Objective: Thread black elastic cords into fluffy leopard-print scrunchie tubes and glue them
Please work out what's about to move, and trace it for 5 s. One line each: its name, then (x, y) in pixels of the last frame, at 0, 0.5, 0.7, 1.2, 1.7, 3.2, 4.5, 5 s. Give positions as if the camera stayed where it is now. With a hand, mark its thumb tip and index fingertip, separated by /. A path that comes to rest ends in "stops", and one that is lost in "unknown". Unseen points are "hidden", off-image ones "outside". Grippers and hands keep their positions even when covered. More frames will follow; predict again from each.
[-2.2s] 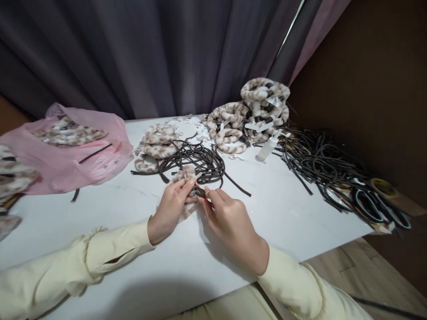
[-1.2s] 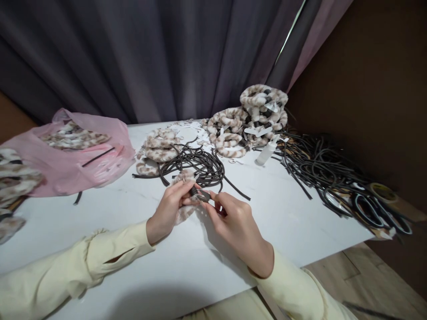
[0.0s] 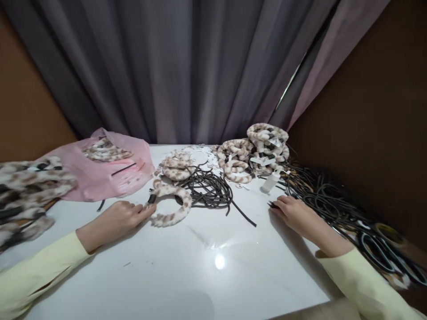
fluffy leopard-print ring: (171, 205) (147, 217) (137, 221) (120, 226) (158, 220) (183, 224) (198, 217) (200, 214)
black elastic cord: hidden (178, 196) (175, 189) (205, 164) (260, 181) (207, 213) stops
left hand: (135, 213)/(154, 209) (126, 218)/(133, 217) (116, 215)/(128, 199) (112, 213)/(111, 217) (161, 190)/(151, 206) (208, 220)/(203, 230) (210, 218)/(205, 227) (211, 216)/(207, 215)
right hand: (271, 205)/(275, 210) (182, 201)/(179, 197) (181, 196)/(175, 190) (199, 152)/(192, 140) (238, 141)/(232, 134) (219, 209)/(208, 219) (221, 212)/(209, 219) (223, 209)/(214, 216)

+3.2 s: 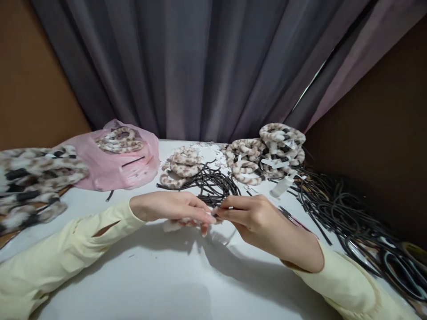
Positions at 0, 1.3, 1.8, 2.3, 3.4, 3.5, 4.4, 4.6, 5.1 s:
fluffy leopard-print ring: (190, 222) (206, 216) (207, 214) (217, 210) (222, 217) (218, 213) (198, 200) (196, 205) (209, 198)
black elastic cord: (215, 213) (215, 214) (218, 213) (222, 211) (213, 206) (213, 200) (203, 196) (204, 197) (208, 199)
left hand: (217, 221)/(210, 231) (218, 219)/(212, 228) (220, 218)/(215, 215) (212, 216)/(206, 222) (206, 220)/(216, 224) (209, 211)/(210, 216) (197, 195)/(197, 188) (197, 195)/(197, 188) (192, 198)/(205, 192)
right hand: (229, 211)/(216, 220) (230, 214)/(217, 220) (233, 210)/(222, 217) (240, 207)/(228, 215) (220, 201)/(210, 208) (224, 192)/(210, 191) (208, 208)/(203, 183) (207, 204)/(201, 186) (206, 205)/(212, 215)

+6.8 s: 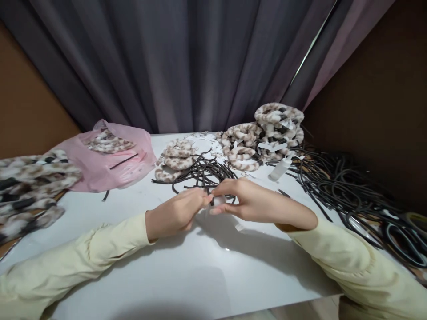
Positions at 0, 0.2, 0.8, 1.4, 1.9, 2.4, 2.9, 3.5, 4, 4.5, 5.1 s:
fluffy leopard-print ring: (216, 204) (214, 206) (214, 201) (209, 194) (204, 193) (217, 188) (221, 185) (229, 207) (227, 204) (209, 201) (209, 199)
black elastic cord: (211, 199) (212, 200) (212, 197) (208, 184) (206, 186) (212, 184) (214, 184) (228, 185) (220, 187) (212, 189) (212, 189)
left hand: (200, 207)/(211, 209) (198, 207)/(212, 211) (210, 205)/(211, 205) (209, 186)/(206, 193) (208, 172)/(200, 181) (209, 174)/(208, 183) (214, 173)/(213, 182) (230, 193)/(225, 198) (228, 193)/(230, 194) (216, 179)/(209, 184) (215, 175)/(208, 185)
right hand: (214, 209)/(213, 207) (211, 205)/(212, 209) (218, 200)/(217, 207) (216, 194)/(211, 191) (206, 196)/(204, 180) (212, 190)/(217, 205) (221, 200)/(221, 207) (228, 178)/(235, 189) (221, 186)/(222, 191) (222, 199)/(212, 192) (210, 197)/(210, 197)

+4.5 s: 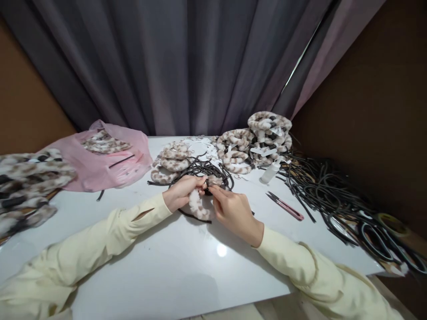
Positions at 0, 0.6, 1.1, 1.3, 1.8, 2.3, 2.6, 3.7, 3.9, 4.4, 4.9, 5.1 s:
fluffy leopard-print ring: (204, 201) (204, 199) (209, 194) (208, 199) (210, 205) (209, 205) (205, 195) (210, 191) (210, 192) (209, 192) (215, 196) (214, 205)
black elastic cord: (207, 189) (206, 189) (209, 191) (210, 191) (218, 191) (215, 188) (208, 189) (209, 188) (209, 190) (208, 189) (217, 184) (218, 187)
left hand: (211, 180)/(204, 184) (210, 176)/(203, 186) (210, 176)/(210, 177) (210, 184)/(213, 188) (218, 187)/(216, 195) (217, 183)/(213, 187) (210, 174)/(204, 177) (212, 177)/(209, 179) (213, 178)/(209, 180) (207, 181)/(208, 183) (210, 182)/(211, 186) (216, 186)/(214, 191)
right hand: (216, 199)/(207, 193) (205, 197)/(204, 197) (215, 205)/(213, 213) (224, 205)/(216, 205) (222, 186)/(224, 196) (227, 180)/(221, 172) (220, 195)/(207, 184) (211, 190)/(216, 204) (213, 195)/(215, 207) (218, 199)/(212, 204) (230, 184)/(221, 185) (227, 186)/(218, 187)

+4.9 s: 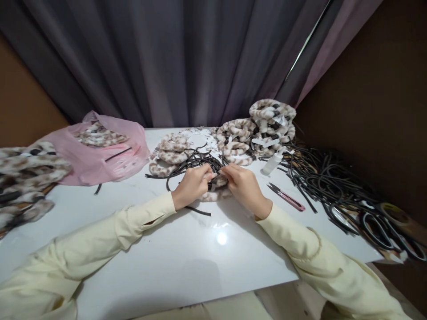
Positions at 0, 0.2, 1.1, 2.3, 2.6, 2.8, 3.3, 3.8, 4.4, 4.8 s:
fluffy leopard-print ring: (215, 188) (215, 197) (216, 197) (209, 186) (210, 190) (213, 194) (213, 201) (210, 195) (214, 199) (215, 196)
black elastic cord: (217, 176) (219, 179) (219, 176) (209, 183) (211, 181) (216, 179) (217, 184) (213, 182) (217, 182) (214, 183)
left hand: (210, 174)/(211, 178) (216, 178)/(214, 183) (218, 178)/(216, 183) (210, 168)/(209, 173) (210, 168)/(209, 174) (215, 173)/(212, 178) (220, 179)/(219, 180) (214, 171)/(213, 175) (218, 175)/(212, 181) (217, 175)/(209, 179)
right hand: (230, 175)/(221, 177) (228, 178)/(218, 179) (222, 171)/(217, 167) (213, 189)/(220, 202) (224, 194)/(218, 200) (229, 182)/(220, 184) (218, 180)/(218, 188) (215, 184)/(210, 177) (218, 183)/(216, 184) (220, 182)/(215, 177)

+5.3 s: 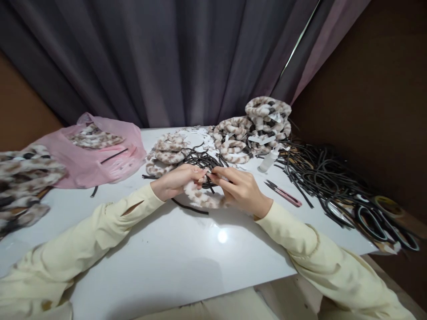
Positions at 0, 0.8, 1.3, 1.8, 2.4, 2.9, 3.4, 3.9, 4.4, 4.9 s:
fluffy leopard-print ring: (206, 193) (203, 196) (207, 198) (210, 200) (214, 225) (213, 220) (213, 208) (205, 199) (200, 194) (199, 210)
black elastic cord: (209, 181) (205, 185) (210, 183) (216, 181) (220, 198) (219, 201) (221, 188) (211, 187) (205, 181) (208, 186)
left hand: (214, 177)/(200, 178) (208, 183)/(202, 179) (211, 183)/(203, 180) (214, 184)/(202, 187) (213, 200)/(213, 207) (213, 206)/(215, 203) (212, 196)/(214, 196) (206, 189)/(200, 199) (202, 178)/(198, 187) (202, 188)/(203, 193)
right hand: (221, 181)/(211, 181) (213, 191)/(206, 188) (221, 176)/(214, 181) (213, 175)/(218, 175) (219, 198)/(223, 191) (221, 202)/(212, 194) (221, 197)/(220, 181) (218, 189)/(209, 185) (222, 189)/(206, 183) (215, 180)/(222, 183)

